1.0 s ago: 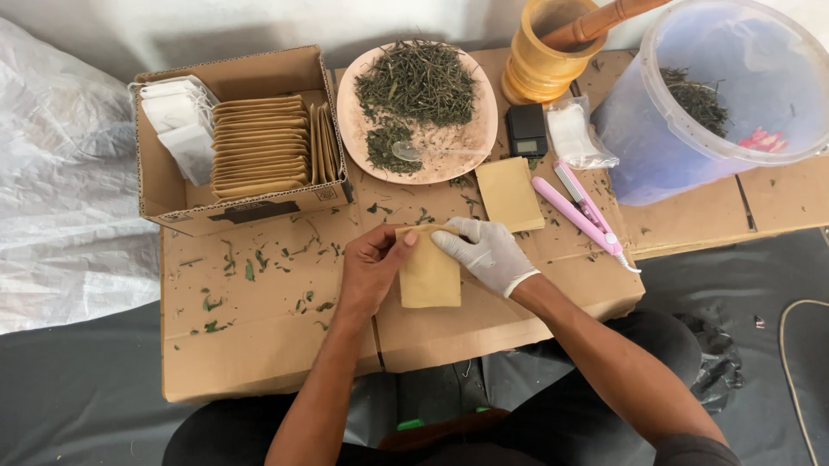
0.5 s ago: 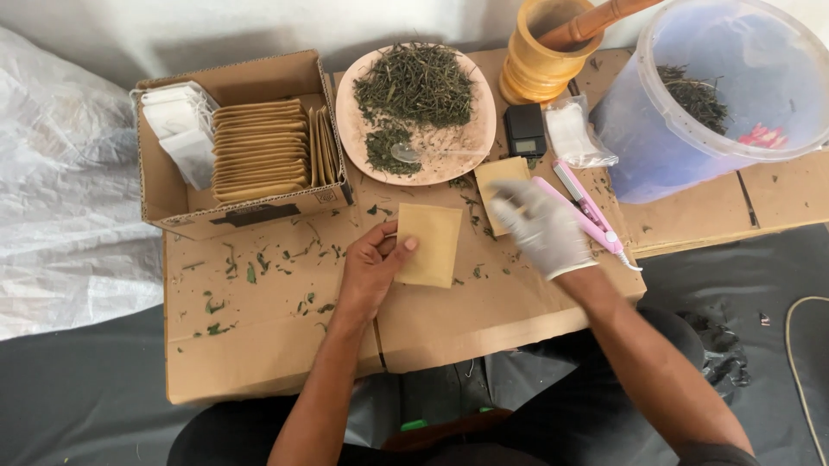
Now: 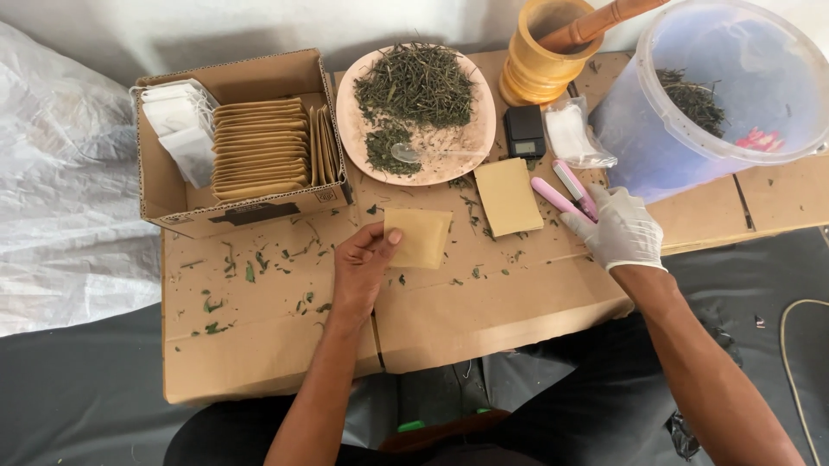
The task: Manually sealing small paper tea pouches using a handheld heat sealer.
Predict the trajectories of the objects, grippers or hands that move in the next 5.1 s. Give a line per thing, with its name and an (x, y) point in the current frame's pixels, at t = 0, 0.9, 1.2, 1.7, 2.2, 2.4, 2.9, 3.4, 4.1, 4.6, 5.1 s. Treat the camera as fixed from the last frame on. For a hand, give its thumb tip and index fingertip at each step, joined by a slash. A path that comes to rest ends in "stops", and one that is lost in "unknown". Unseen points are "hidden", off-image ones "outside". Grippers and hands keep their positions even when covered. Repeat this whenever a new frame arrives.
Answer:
brown paper tea pouch: (417, 238) (433, 253) (432, 256) (433, 256) (431, 258) (428, 258) (420, 259) (415, 252) (414, 250) (426, 237) (425, 243)
pink handheld heat sealer: (580, 211) (490, 251) (468, 242) (467, 238) (461, 239) (457, 240) (446, 239) (438, 230) (440, 228) (455, 215) (457, 216)
left hand: (394, 234)/(399, 227) (406, 240)/(418, 234) (407, 240)/(420, 233) (409, 241)/(421, 235) (407, 239)/(418, 229) (420, 253)/(412, 209) (421, 249)/(416, 221) (414, 242)/(407, 216) (409, 233)/(404, 210) (428, 214)/(424, 192) (426, 215)/(425, 205)
right hand: (564, 220)/(588, 197) (478, 282)/(479, 221) (458, 265)/(461, 222) (458, 259)/(458, 224) (454, 258)/(455, 226) (453, 260)/(453, 231) (444, 257)/(437, 227) (438, 245)/(426, 216) (435, 247)/(430, 217) (446, 232)/(448, 200) (443, 232)/(444, 209)

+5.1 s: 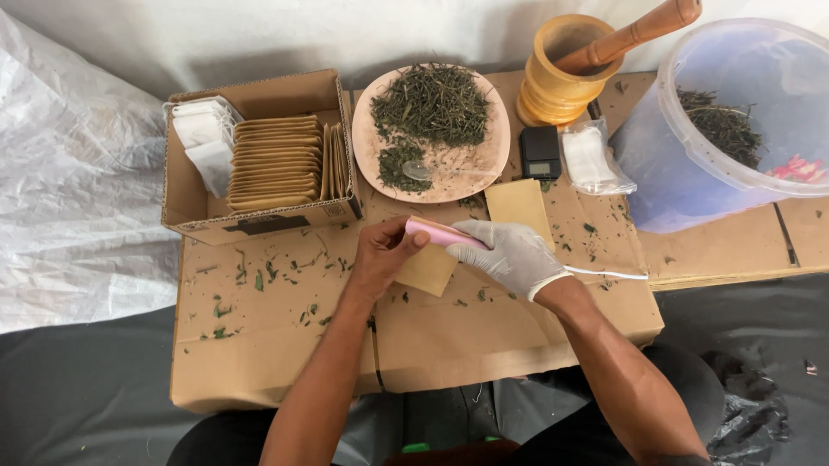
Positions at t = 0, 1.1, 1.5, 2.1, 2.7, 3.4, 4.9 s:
left hand: (430, 234)/(430, 224) (426, 231)/(429, 231) (426, 231)/(428, 233) (416, 221)/(428, 222) stops
right hand: (444, 253)/(448, 229) (441, 251)/(445, 243) (440, 251)/(444, 248) (451, 231)/(456, 225) (447, 233)/(454, 224) (449, 234)/(455, 227) (453, 246)/(460, 219)

